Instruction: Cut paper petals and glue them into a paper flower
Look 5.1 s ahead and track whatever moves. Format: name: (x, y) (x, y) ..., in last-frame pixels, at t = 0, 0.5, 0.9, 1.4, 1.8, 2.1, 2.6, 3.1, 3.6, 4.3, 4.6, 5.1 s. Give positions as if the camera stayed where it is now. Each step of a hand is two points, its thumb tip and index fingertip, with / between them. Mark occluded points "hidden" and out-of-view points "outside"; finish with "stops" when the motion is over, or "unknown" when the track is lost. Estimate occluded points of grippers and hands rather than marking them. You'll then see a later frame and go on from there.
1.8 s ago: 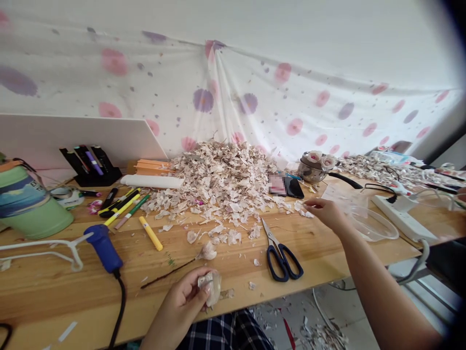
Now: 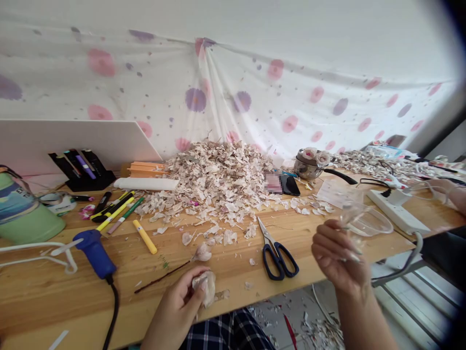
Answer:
dark blue-handled scissors: (272, 248) (272, 248) (272, 248) (272, 248) (272, 248) (272, 248) (272, 248) (269, 251) (280, 279) (205, 349) (220, 329) (220, 326)
large pale papery petal piece: (205, 288) (204, 279) (205, 277) (207, 283) (205, 283) (214, 287) (224, 298) (202, 271) (193, 269) (211, 279) (213, 279) (217, 275)
small pale papery petal: (349, 215) (275, 226) (256, 246) (250, 260) (245, 261) stops
left hand: (207, 278)/(207, 269) (205, 276)/(205, 263) (203, 276)/(201, 263) (206, 277)/(205, 269) (206, 276)/(205, 269) (215, 280)/(215, 269) (222, 296)/(226, 290) (198, 277)/(201, 266) (184, 282)/(185, 271) (205, 283)/(203, 264) (209, 284)/(206, 266) (211, 282)/(218, 275)
right hand: (332, 225)/(334, 237) (274, 240)/(267, 237) (257, 247)/(255, 243) (262, 254)/(244, 236) (274, 232)/(266, 225) (235, 284)/(232, 272) (230, 286)/(230, 296) (274, 259)/(280, 256) (276, 303)/(262, 274) (211, 295)/(167, 302) outside/(209, 344) outside/(218, 341)

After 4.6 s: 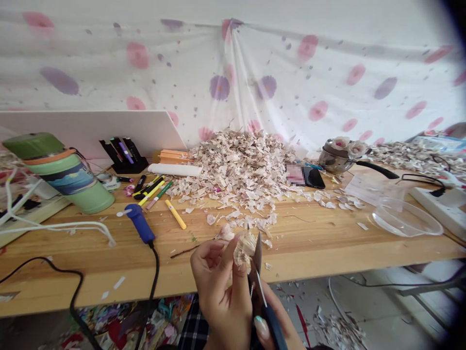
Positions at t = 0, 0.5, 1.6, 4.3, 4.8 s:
large pale papery petal piece: (244, 251) (245, 249) (238, 243) (259, 267) (261, 269)
left hand: (239, 255)/(238, 238) (240, 255)/(247, 249) (235, 253)/(239, 244) (255, 268)/(260, 265) (257, 270)/(263, 271)
right hand: (253, 335)/(236, 306) (253, 315)/(243, 305) (248, 313)/(251, 309) unknown

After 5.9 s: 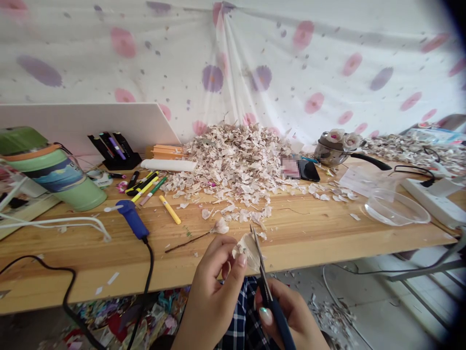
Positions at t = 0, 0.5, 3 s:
dark blue-handled scissors: (263, 278) (265, 283) (323, 284)
large pale papery petal piece: (247, 254) (245, 254) (247, 275)
left hand: (246, 253)/(247, 267) (243, 253)/(242, 270) (246, 275)/(246, 284)
right hand: (256, 308)/(256, 311) (261, 316)/(265, 320) (310, 311)/(303, 313)

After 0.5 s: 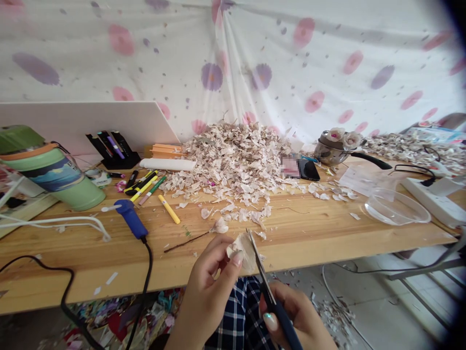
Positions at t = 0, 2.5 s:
dark blue-handled scissors: (265, 283) (323, 284)
large pale papery petal piece: (244, 254) (247, 276)
left hand: (242, 253)/(242, 271) (245, 276)/(245, 285)
right hand: (260, 317)/(265, 321) (310, 312)/(303, 313)

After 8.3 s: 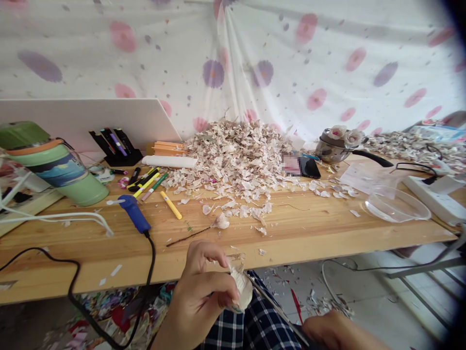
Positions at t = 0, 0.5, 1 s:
large pale papery petal piece: (241, 289) (260, 313) (264, 313)
left hand: (232, 282)/(237, 296) (250, 311)/(249, 329) (262, 310)/(258, 317)

